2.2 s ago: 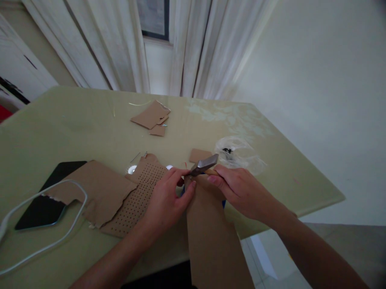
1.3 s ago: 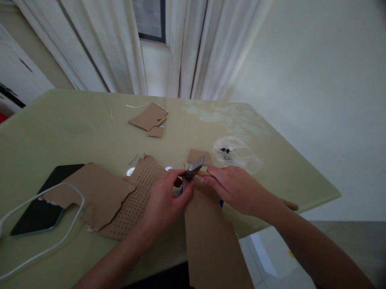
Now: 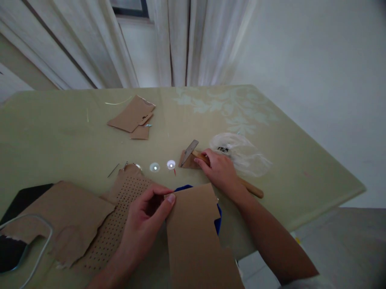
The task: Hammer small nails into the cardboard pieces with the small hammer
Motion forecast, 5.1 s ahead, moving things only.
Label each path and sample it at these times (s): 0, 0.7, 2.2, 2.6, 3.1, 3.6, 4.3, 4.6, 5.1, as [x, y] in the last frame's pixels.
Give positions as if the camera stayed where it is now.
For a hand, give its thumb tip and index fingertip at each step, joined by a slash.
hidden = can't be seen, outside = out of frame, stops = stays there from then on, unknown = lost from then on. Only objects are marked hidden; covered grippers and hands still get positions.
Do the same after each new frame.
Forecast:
long notched cardboard piece: [198, 243] [199, 249] [180, 227] [180, 225] [176, 223] [179, 222] [183, 222] stops
perforated cardboard piece: [119, 215] [119, 215] [119, 215] [119, 215] [119, 215] [119, 215] [120, 212] [120, 229] [123, 238]
wide torn cardboard piece: [69, 217] [69, 217] [69, 217] [69, 217] [69, 217] [69, 217] [53, 220] [54, 235] [46, 237]
blue container: [194, 211] [194, 211] [174, 194] stops
left hand: [175, 195]/[173, 197] [182, 206]/[178, 188] [161, 181]/[161, 172] [155, 179]/[157, 168] [159, 183]/[156, 174] [159, 182]/[158, 176] [135, 199]/[122, 181] [129, 229]/[120, 206] [131, 170]/[116, 165]
right hand: [196, 158]/[201, 157] [198, 163]/[200, 161] [196, 163]/[199, 160] [195, 162]/[198, 160] [196, 165]/[197, 162] [195, 166]/[197, 162] [196, 166]/[197, 162] [197, 171]/[195, 162] [198, 171]/[194, 161]

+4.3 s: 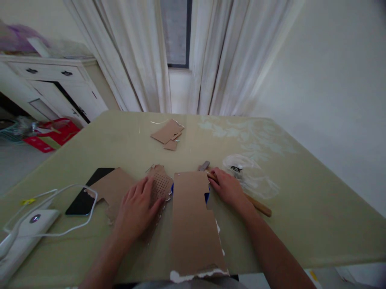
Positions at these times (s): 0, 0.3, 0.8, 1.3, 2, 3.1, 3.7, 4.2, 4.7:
perforated cardboard piece: [152, 197] [148, 210] [150, 215] stops
wide torn cardboard piece: [115, 190] [112, 200] [116, 194] stops
small metal nail: hidden hidden hidden hidden [161, 168] [178, 171] stops
left hand: [160, 193]/[153, 178] [150, 217]/[147, 197] [160, 171]/[151, 166] [158, 172]/[155, 171] [159, 169]/[160, 169] [175, 166]/[179, 171] stops

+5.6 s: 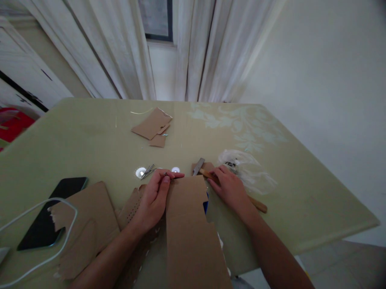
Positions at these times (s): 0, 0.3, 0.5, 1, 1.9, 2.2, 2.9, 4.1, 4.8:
long notched cardboard piece: [191, 229] [191, 229] [191, 229] [198, 215] [190, 225] [187, 223] [187, 225] stops
left hand: [169, 174]/[174, 178] [169, 175]/[173, 177] [168, 174]/[173, 177] [161, 171]/[166, 174] [164, 172]/[170, 174] [167, 173]/[173, 173] [172, 173]/[177, 173] [175, 175]/[181, 175] [176, 176]/[182, 176]
right hand: [210, 179]/[210, 178] [209, 176]/[210, 175] [205, 196]/[201, 178] [198, 183]/[198, 168] [191, 192]/[197, 172] [191, 185]/[198, 171] [209, 169]/[211, 162] [207, 176]/[205, 168] [206, 177]/[205, 168]

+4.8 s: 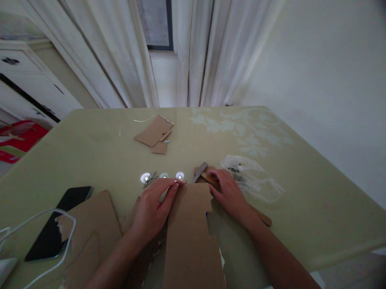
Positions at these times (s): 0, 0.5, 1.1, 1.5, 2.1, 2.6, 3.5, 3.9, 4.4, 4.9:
small wooden-handled hammer: [215, 185] [215, 185] [215, 185] [215, 185] [220, 178] [209, 183] [217, 183] [216, 179] [209, 177] [205, 175]
left hand: [176, 185]/[182, 184] [176, 185]/[182, 185] [177, 184]/[183, 185] [177, 185]/[183, 185] [179, 185]/[184, 186] [179, 185]/[185, 187] [177, 183]/[182, 184] [170, 177]/[176, 181] [166, 176]/[172, 179] [171, 178]/[176, 179]
right hand: [208, 184]/[207, 175] [209, 184]/[207, 175] [209, 184]/[207, 175] [209, 184]/[208, 175] [216, 176]/[214, 179] [203, 180]/[204, 186] [197, 186]/[208, 183] [194, 182]/[207, 176] [189, 176]/[201, 174] [188, 176]/[198, 176]

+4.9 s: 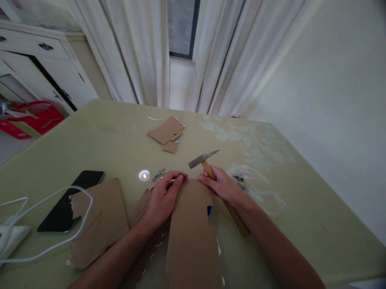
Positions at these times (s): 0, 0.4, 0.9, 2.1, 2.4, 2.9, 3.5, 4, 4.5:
left hand: [182, 175]/[186, 178] [182, 177]/[187, 179] [183, 180]/[188, 181] [184, 179]/[189, 182] [184, 180]/[189, 182] [188, 187]/[188, 178] stops
right hand: [197, 177]/[206, 179] [197, 177]/[205, 179] [197, 178]/[206, 181] [204, 175]/[211, 182] [204, 176]/[211, 182] [207, 177]/[213, 184] [204, 183]/[208, 189] [201, 182]/[206, 187] [197, 185]/[204, 190]

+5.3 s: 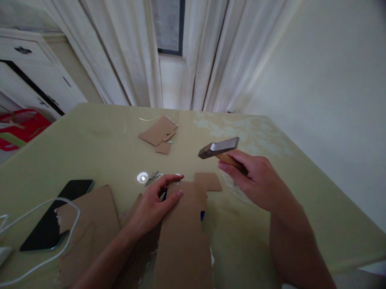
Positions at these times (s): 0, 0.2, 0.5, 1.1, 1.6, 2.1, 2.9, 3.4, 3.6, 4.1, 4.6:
small wooden-handled hammer: [235, 164] [231, 168] [230, 170] [226, 173] [225, 170] [217, 172] [216, 174] [214, 179] stops
long notched cardboard piece: [183, 237] [182, 240] [176, 242] [184, 239] [185, 234] stops
small metal nail: hidden hidden hidden hidden hidden hidden hidden [154, 177] [157, 174] [177, 179] [179, 179]
left hand: [181, 189]/[182, 178] [181, 191]/[183, 178] [185, 199]/[185, 183] [184, 191]/[180, 174] [184, 190]/[180, 178] [185, 191]/[181, 181] [153, 179]/[152, 180] [153, 177]/[153, 179] [156, 173]/[155, 174] [173, 180]/[174, 180] [176, 180]/[176, 179]
right hand: [220, 164]/[222, 168] [218, 169]/[220, 173] [217, 171]/[221, 176] [213, 173]/[214, 176] [213, 172]/[214, 175] [207, 174]/[210, 177] [206, 178]/[212, 181] [204, 182]/[210, 184] stops

